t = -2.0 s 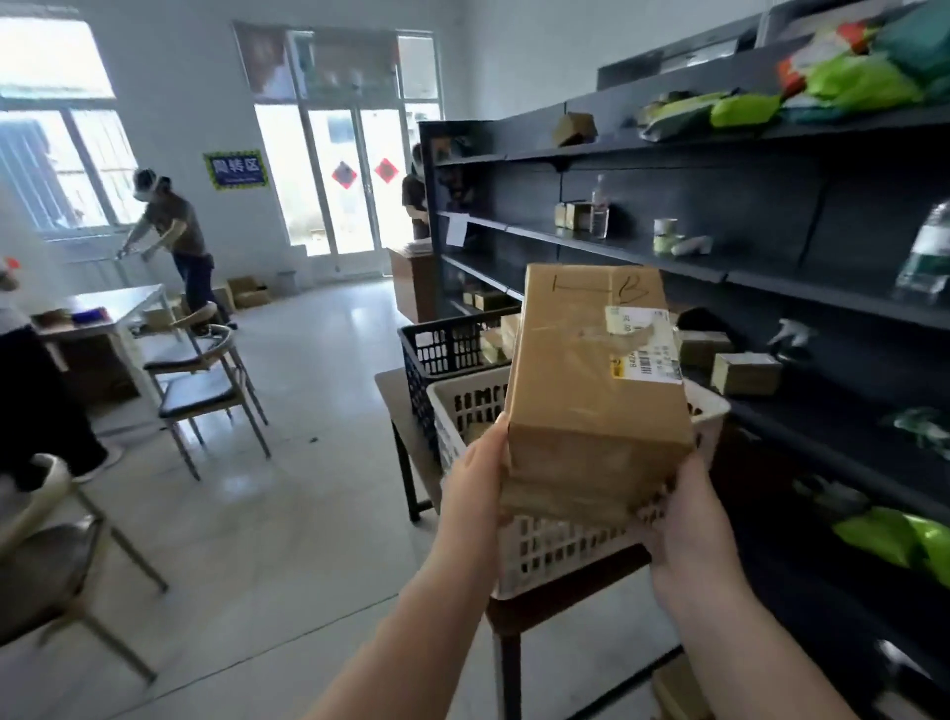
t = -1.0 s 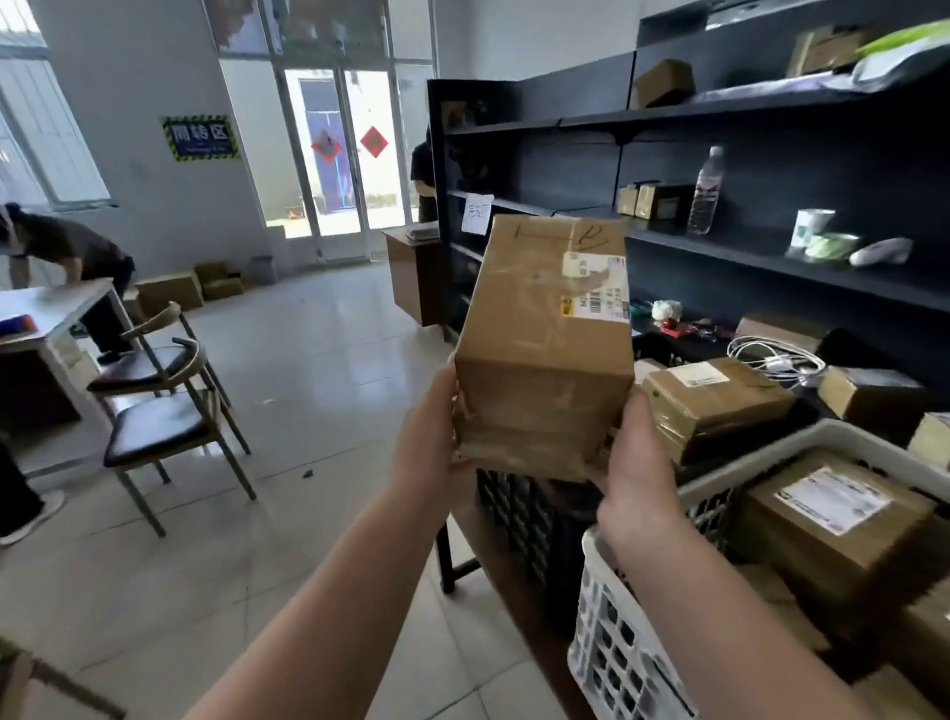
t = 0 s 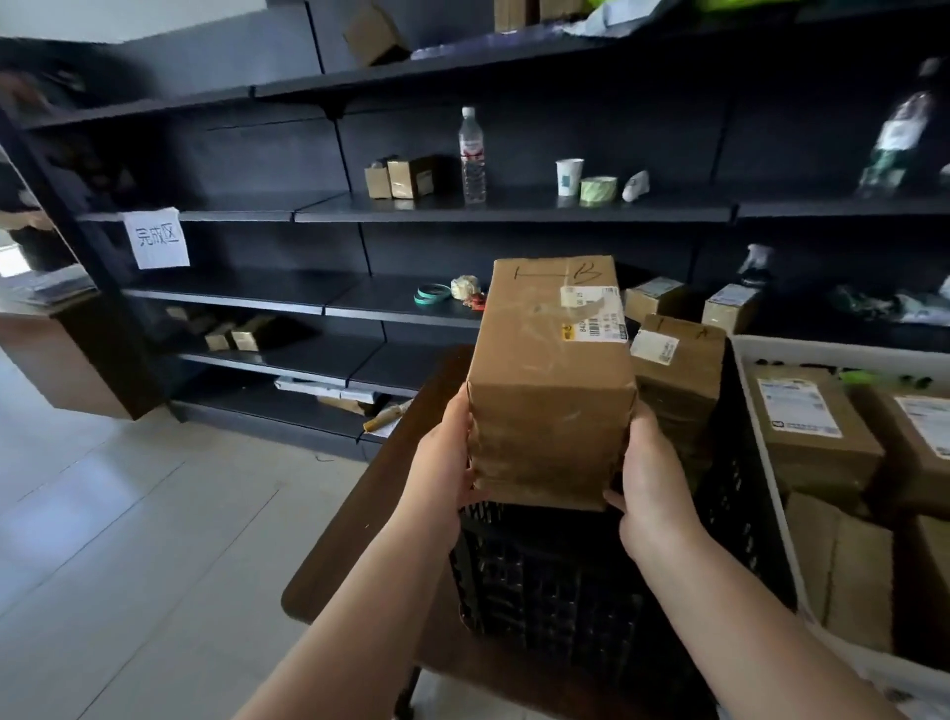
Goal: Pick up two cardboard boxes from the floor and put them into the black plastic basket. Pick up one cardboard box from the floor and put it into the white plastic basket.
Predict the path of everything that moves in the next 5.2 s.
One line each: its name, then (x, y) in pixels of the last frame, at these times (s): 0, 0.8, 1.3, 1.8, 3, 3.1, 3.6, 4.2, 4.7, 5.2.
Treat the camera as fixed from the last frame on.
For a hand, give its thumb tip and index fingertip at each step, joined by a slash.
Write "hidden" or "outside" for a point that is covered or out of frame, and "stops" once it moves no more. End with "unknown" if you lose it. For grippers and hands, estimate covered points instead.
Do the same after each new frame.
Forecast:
stacked pair of taped cardboard boxes: (552, 382) (537, 452) stops
long cardboard box with red-marked label: (877, 692) (877, 692) (877, 692) (877, 692) (877, 692) (877, 692) (875, 696) (907, 663) (915, 648) outside
left hand: (471, 382)/(500, 415) (580, 526)/(590, 499) outside outside outside/(930, 644) (908, 672)/(885, 661) (857, 700)/(839, 703) (896, 681)/(866, 682) (918, 683)/(869, 650) outside
right hand: (627, 391)/(599, 404) (644, 542)/(640, 526) outside outside outside outside (889, 679)/(909, 666) (942, 641)/outside outside outside

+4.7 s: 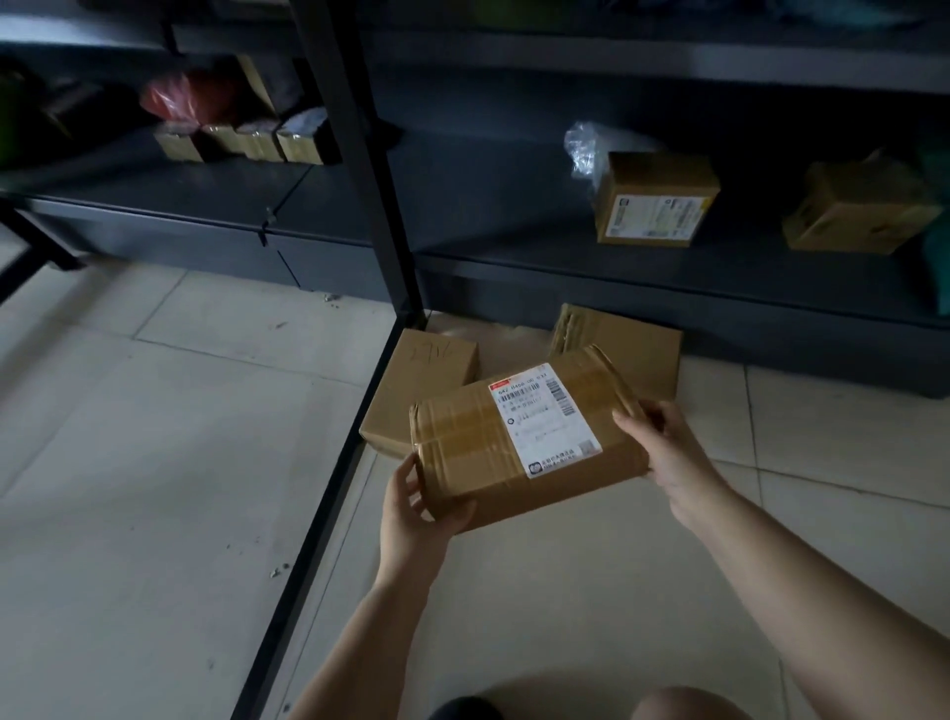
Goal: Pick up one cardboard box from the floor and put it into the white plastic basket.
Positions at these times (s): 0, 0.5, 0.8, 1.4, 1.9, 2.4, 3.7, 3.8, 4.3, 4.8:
long cardboard box with red-marked label: (530, 436) outside hidden hidden hidden hidden hidden hidden hidden hidden
cardboard box with taped end and white label: (623, 349) (623, 349) (623, 349) (623, 349) (623, 349) (623, 349) outside hidden hidden hidden

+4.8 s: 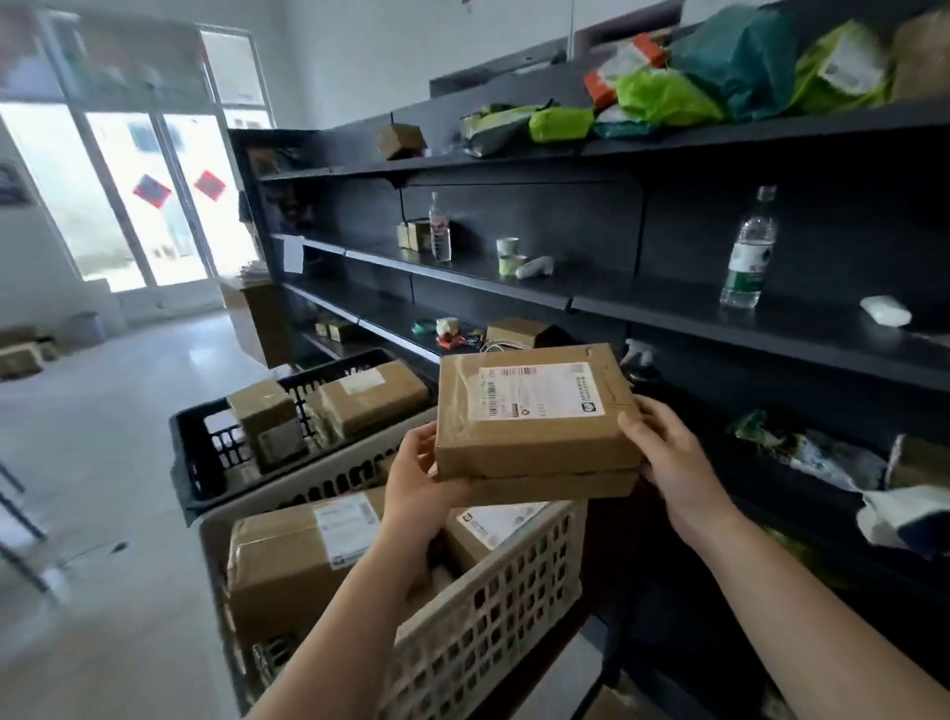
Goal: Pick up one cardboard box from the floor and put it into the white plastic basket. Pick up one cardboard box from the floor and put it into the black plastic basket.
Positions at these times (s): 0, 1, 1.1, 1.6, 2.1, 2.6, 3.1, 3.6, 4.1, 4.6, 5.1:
cardboard box with taped end and white label: (537, 422) (243, 401) (240, 424) hidden hidden hidden hidden hidden hidden hidden hidden
cardboard box marked 2716 with yellow-marked label: (612, 707) (612, 707) (612, 707) (612, 707) (612, 707) (612, 707) outside outside (755, 702) (790, 562) (688, 625)
left hand: (476, 489)/(448, 431) (190, 443)/(151, 414) (177, 456)/(140, 427) (402, 477)/(407, 459) (630, 664)/(639, 650) outside outside outside outside/(689, 693) (756, 634)/(713, 569) outside
right hand: (619, 408)/(618, 391) (297, 378)/(308, 356) (291, 411)/(302, 383) (466, 457)/(457, 448) (704, 671)/(697, 671) outside outside/(641, 711) outside (800, 714)/(805, 691) (860, 550)/(843, 541) (767, 589)/(709, 554)

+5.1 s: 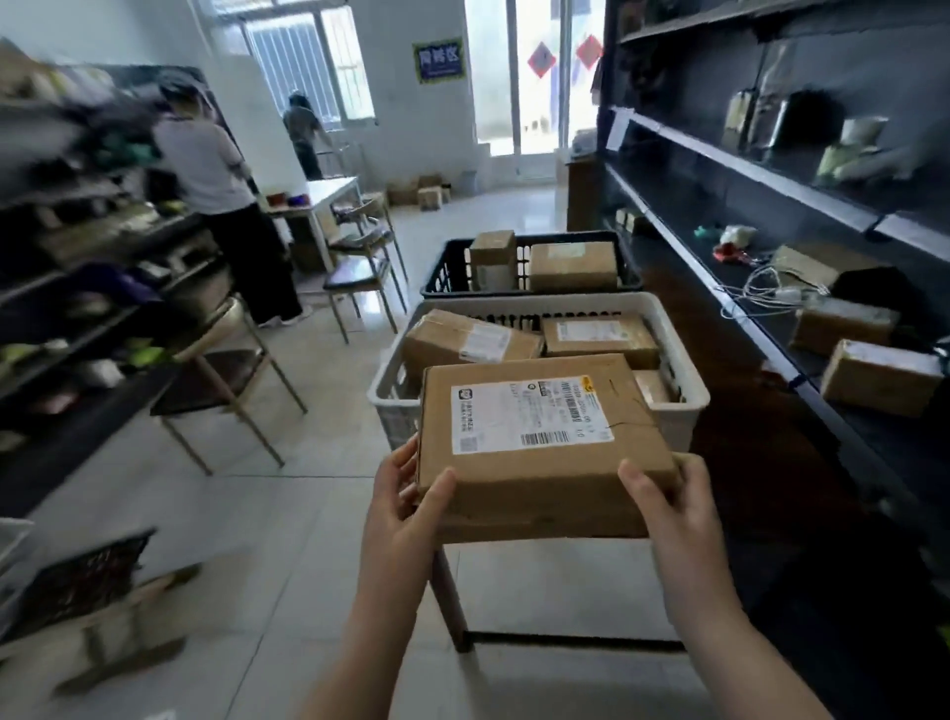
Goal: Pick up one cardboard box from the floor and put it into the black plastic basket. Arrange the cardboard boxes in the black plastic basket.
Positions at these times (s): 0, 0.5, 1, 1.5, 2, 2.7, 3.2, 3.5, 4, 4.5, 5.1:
cardboard box marked 2716 with yellow-marked label: (542, 445) (278, 403) (289, 310) (343, 247) (435, 237) (489, 265) (482, 299) stops
cardboard box with handwriting and small pale label: (573, 266) (573, 266) (573, 266) (573, 266) (573, 266) (573, 266) (573, 266) (557, 265) (575, 239) (558, 226) (558, 226)
cardboard box with printed QR code: hidden hidden hidden hidden hidden hidden (548, 265) (548, 265) (548, 265) (548, 265) (564, 279)
left hand: (448, 475)/(425, 430) (165, 423)/(152, 398) (213, 306)/(204, 290) (282, 232)/(280, 223) (384, 220)/(383, 216) (441, 217)/(455, 222) (453, 225)/(456, 223) (515, 220)/(532, 213) (545, 227)/(561, 228) (521, 219)/(532, 213) (548, 285)/(557, 296)
right hand: (632, 474)/(640, 446) (309, 403)/(335, 392) (312, 301)/(320, 293) (349, 239)/(355, 236) (417, 209)/(444, 215) (494, 220)/(524, 230) (467, 250)/(485, 252) (517, 249)/(538, 259) (542, 232)/(569, 239) (540, 259)/(557, 269) (544, 286)/(541, 289)

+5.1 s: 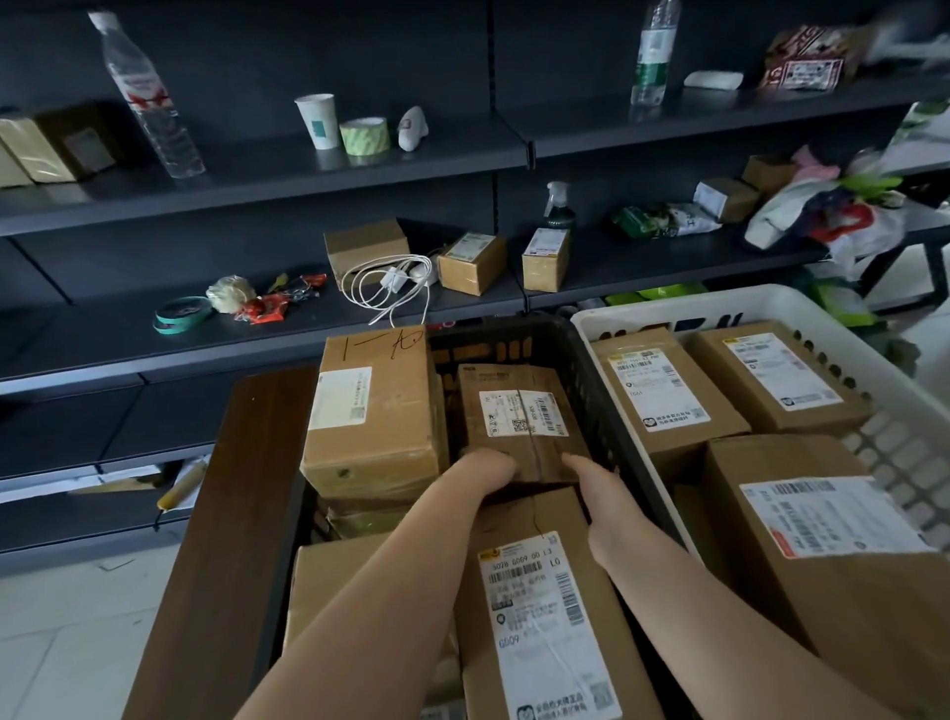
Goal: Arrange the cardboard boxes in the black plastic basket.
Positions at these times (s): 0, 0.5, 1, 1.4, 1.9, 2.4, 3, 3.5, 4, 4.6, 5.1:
cardboard box marked 2716 with yellow-marked label: (546, 616) (546, 616) (546, 616) (546, 616) (546, 616) (546, 616) (546, 616) (546, 616) (540, 615) (525, 374) (499, 412)
cardboard box with printed QR code: (520, 422) (519, 420) (519, 409) (514, 416) (516, 412) (509, 379) (345, 341) stops
left hand: (509, 462)/(501, 462) (479, 456)/(471, 450) (492, 442)/(471, 435) (498, 436)/(487, 444) (475, 467)/(466, 452) (487, 408)/(451, 422) (281, 391)/(254, 377) (452, 590)/(453, 568) outside/(478, 632) (512, 450)/(486, 405) (496, 470)/(478, 453)
right hand: (554, 453)/(543, 467) (558, 437)/(546, 449) (537, 422)/(536, 450) (545, 434)/(533, 451) (535, 432)/(534, 462) (517, 419)/(609, 387) (392, 417)/(433, 350) (491, 515)/(522, 446) (533, 678)/(616, 587) (509, 449)/(587, 340) (501, 459)/(531, 406)

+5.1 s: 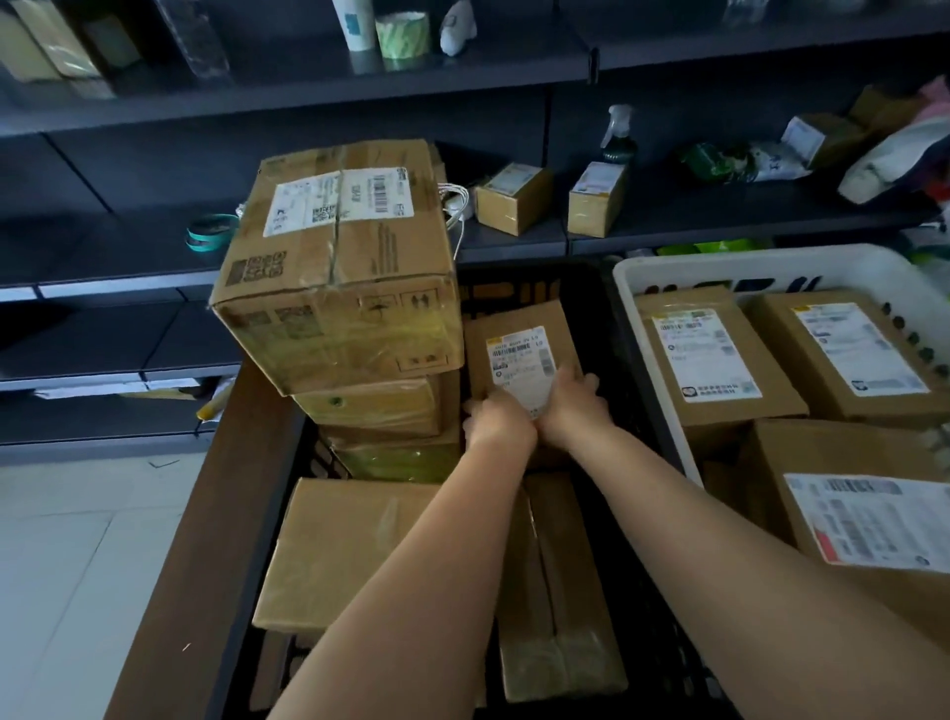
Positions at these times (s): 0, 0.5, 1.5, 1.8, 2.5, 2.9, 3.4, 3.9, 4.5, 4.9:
cardboard box with taped end and white label: (552, 594) (552, 594) (552, 594) (552, 594) (552, 594) (552, 594) (554, 592) (555, 600) (572, 572) (571, 479)
cardboard box marked 2716 with yellow-marked label: (522, 364) (529, 399) (536, 489) (536, 489) hidden hidden hidden hidden hidden hidden
cardboard box with printed QR code: (341, 264) (341, 264) (533, 239) (539, 323) (528, 366) (526, 400) (526, 400) (526, 400) (526, 400) hidden
left hand: (512, 424)/(496, 405) (519, 451)/(510, 453) (488, 270)/(414, 242) (531, 368)/(442, 328) (521, 464)/(491, 393) (536, 590)/(519, 507) (512, 608)/(503, 583) (536, 557)/(525, 578) (556, 568)/(543, 507) (516, 555)/(465, 494)
right hand: (519, 414)/(558, 360) (538, 420)/(565, 401) (563, 248)/(639, 177) (566, 337)/(611, 283) (559, 439)/(552, 366) (554, 531)/(579, 455) (553, 580)/(599, 556) (554, 574)/(589, 500) (525, 611)/(597, 492) (668, 597)/(678, 437)

